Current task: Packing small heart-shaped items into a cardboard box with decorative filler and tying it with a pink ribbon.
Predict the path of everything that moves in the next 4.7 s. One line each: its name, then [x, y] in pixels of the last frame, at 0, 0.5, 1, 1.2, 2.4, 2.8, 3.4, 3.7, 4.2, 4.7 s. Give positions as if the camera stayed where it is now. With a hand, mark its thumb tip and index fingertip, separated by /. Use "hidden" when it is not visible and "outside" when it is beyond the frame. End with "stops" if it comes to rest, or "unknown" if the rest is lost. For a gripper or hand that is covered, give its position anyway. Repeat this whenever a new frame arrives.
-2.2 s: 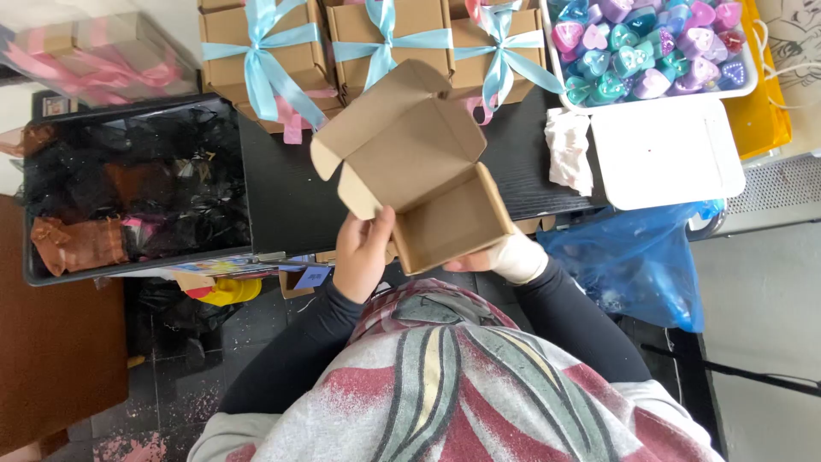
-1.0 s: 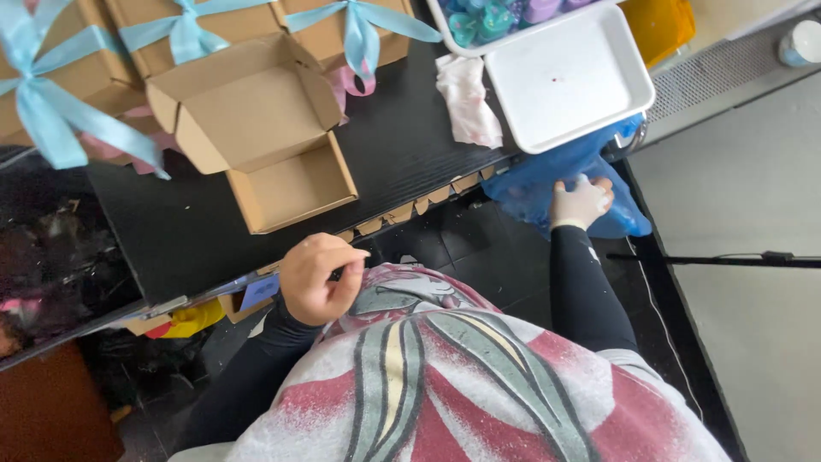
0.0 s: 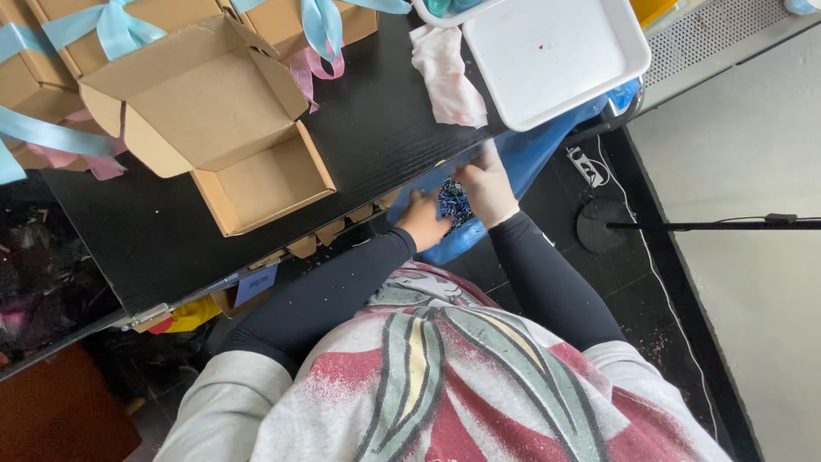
blue plastic bag: [494, 186] [485, 180] [476, 183] [475, 177] [457, 177] [467, 167] [458, 180] [461, 177] [483, 157] [460, 174]
large clump of blue and white shredded paper: hidden hidden [468, 173] [465, 170] [501, 150] [445, 181] [492, 160] [528, 146] [463, 173] [547, 154]
left hand: [454, 221]/[445, 190] [418, 224]/[416, 187] [405, 217]/[407, 175] [410, 214]/[400, 173] [384, 213]/[383, 216] [416, 231]/[394, 198] [395, 210]/[398, 204] [388, 208]/[388, 208] [424, 229]/[405, 189] [391, 208]/[393, 206]
right hand: [459, 173]/[470, 123] [458, 213]/[481, 180] [463, 194]/[485, 173] [452, 195]/[469, 168] [489, 163]/[486, 150] [441, 188]/[426, 177] [501, 153]/[485, 142] [540, 143]/[526, 134] [473, 178]/[444, 168] [551, 150]/[528, 150]

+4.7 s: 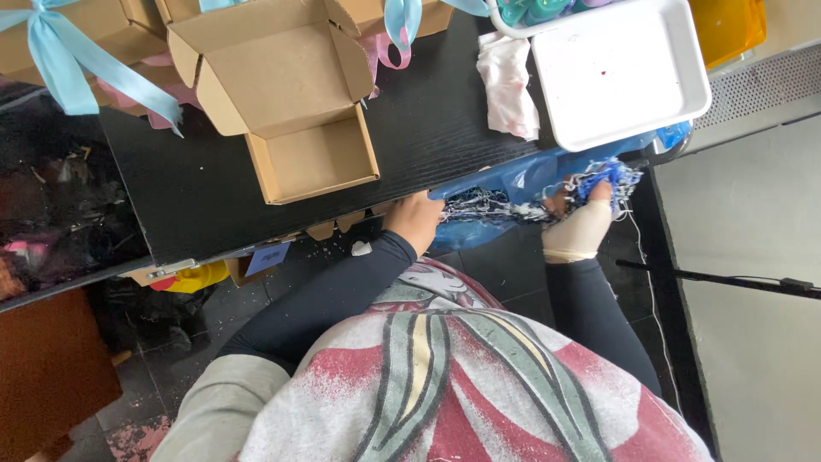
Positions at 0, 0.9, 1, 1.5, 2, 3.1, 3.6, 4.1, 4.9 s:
blue plastic bag: [513, 190] [513, 196] [511, 196] [521, 186] [537, 186] [541, 230] stops
large clump of blue and white shredded paper: [600, 184] [608, 176] [601, 185] [459, 196] [515, 219] [396, 228] [340, 240] [297, 224] hidden
left hand: [433, 213]/[434, 210] [431, 210]/[429, 208] [432, 214]/[429, 213] [433, 202]/[446, 185] [437, 218]/[453, 196] [371, 195]/[401, 193] [316, 207]/[341, 192] [212, 193]/[279, 127] [288, 188]/[342, 162]
right hand: [605, 181]/[581, 177] [602, 172]/[602, 166] [584, 191]/[581, 178] [453, 202]/[454, 199] [513, 222]/[510, 205] [389, 215]/[402, 193] [302, 248]/[291, 232] [299, 273]/[287, 244] [362, 192]/[360, 151]

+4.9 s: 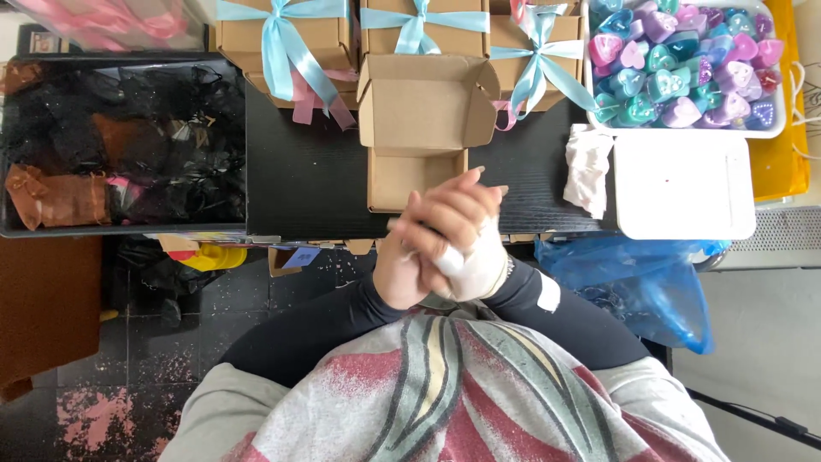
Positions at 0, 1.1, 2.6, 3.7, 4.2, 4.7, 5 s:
open cardboard mailer box: [422, 133] [422, 133] [422, 133] [418, 149] [429, 150] [423, 143] [434, 136]
large clump of blue and white shredded paper: hidden [413, 186] [413, 184] [415, 191] [421, 193] [425, 184] [433, 180]
left hand: [417, 202]/[465, 190] [412, 224]/[401, 200] [422, 240]/[405, 200] [405, 231]/[394, 212] [405, 233]/[391, 224] [408, 225]/[405, 206] [413, 222]/[407, 208]
right hand: [472, 219]/[485, 185] [448, 236]/[459, 200] [420, 263]/[421, 194] [446, 242]/[448, 202] [439, 242]/[440, 213] [475, 242]/[478, 219] [616, 259]/[651, 272]

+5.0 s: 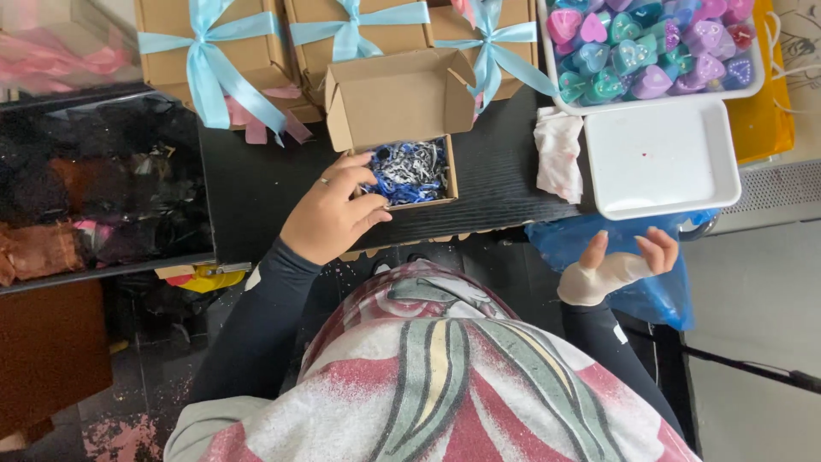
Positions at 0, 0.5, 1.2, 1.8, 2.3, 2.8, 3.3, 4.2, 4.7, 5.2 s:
blue plastic bag: [622, 263] [612, 251] [582, 256] [594, 249] [595, 234] [584, 243] [575, 245] [558, 244] [634, 258] [634, 258]
small clump of dark blue shredded paper: hidden hidden hidden hidden hidden [489, 244] [536, 234] [603, 265] [492, 182] [426, 168]
left hand: [389, 219]/[380, 205] [401, 228]/[384, 201] [523, 288]/[528, 270] [490, 247]/[500, 217] [486, 260]/[511, 230] [479, 248]/[496, 219] [491, 241]/[495, 222] [502, 251]/[503, 241] [503, 278]/[507, 253] [430, 210]/[425, 196]
right hand: [603, 230]/[639, 239] [617, 237]/[651, 243] [547, 217]/[539, 220] [520, 264]/[516, 247] [487, 225]/[483, 218] [481, 256]/[486, 234] [527, 244]/[540, 236] [600, 253]/[579, 261] [487, 193]/[491, 156] [437, 177]/[434, 155]

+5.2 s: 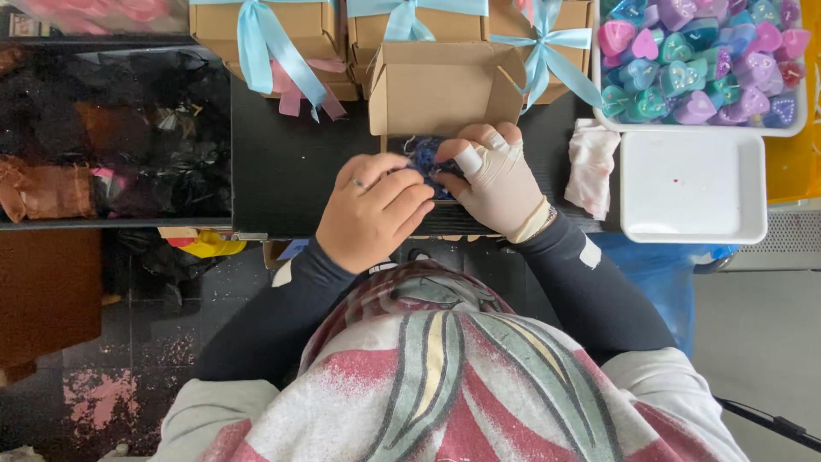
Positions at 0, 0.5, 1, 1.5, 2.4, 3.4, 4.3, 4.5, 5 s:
large clump of blue and white shredded paper: [413, 157] [435, 178] [434, 180] [426, 180] [400, 187] stops
small clump of dark blue shredded paper: [434, 167] [443, 182] [439, 184] [425, 186] hidden hidden hidden hidden hidden
brown organza pouch: hidden hidden hidden hidden hidden [67, 149] [121, 139] [127, 143] [114, 140]
left hand: [432, 210]/[428, 195] [428, 229]/[406, 197] [429, 223]/[406, 192] [416, 221]/[404, 212] [297, 191]/[267, 181] [20, 145]/[24, 133] [139, 158]/[103, 142] [145, 159]/[105, 130] [128, 159]/[114, 149]
right hand: [444, 177]/[444, 155] [456, 230]/[469, 181] [445, 236]/[462, 175] [442, 229]/[443, 206] [432, 241]/[432, 244] [432, 205]/[437, 213] stops

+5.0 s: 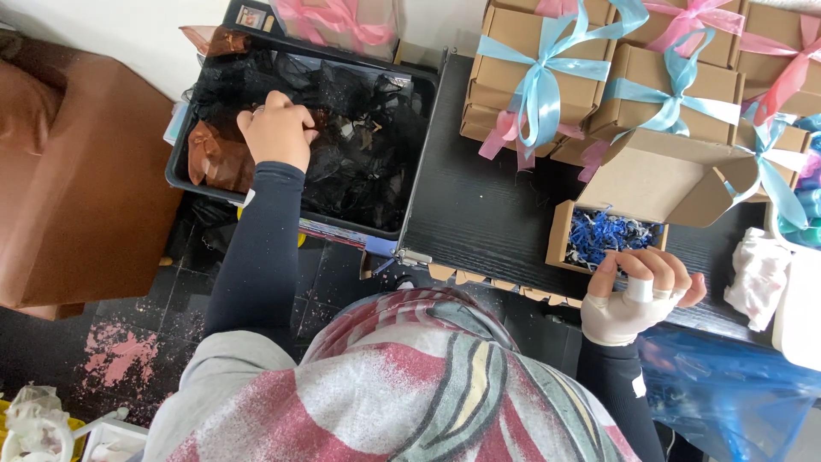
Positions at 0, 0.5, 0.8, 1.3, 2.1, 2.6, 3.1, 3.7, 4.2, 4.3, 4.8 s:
brown organza pouch: [309, 119] [311, 121] [308, 101] [299, 119] [300, 114] [285, 98] [297, 105] [457, 225] [527, 309] [544, 348] [570, 353]
left hand: [312, 137]/[308, 126] [312, 130]/[307, 118] [298, 93]/[299, 98] [293, 112]/[283, 105] [289, 106]/[281, 88] [261, 82]/[255, 58] [269, 94]/[261, 101] [416, 226]/[415, 228] [485, 284]/[498, 286] [504, 270]/[511, 275] [554, 308]/[549, 291]
right hand: [606, 257]/[614, 264] [607, 258]/[613, 266] [608, 259]/[613, 268] [608, 256]/[614, 266] [609, 259]/[614, 267] [609, 258]/[614, 267] [602, 259]/[606, 266] [542, 275]/[565, 257] [549, 302]/[562, 287] [549, 312]/[559, 299] [570, 322]/[590, 309]

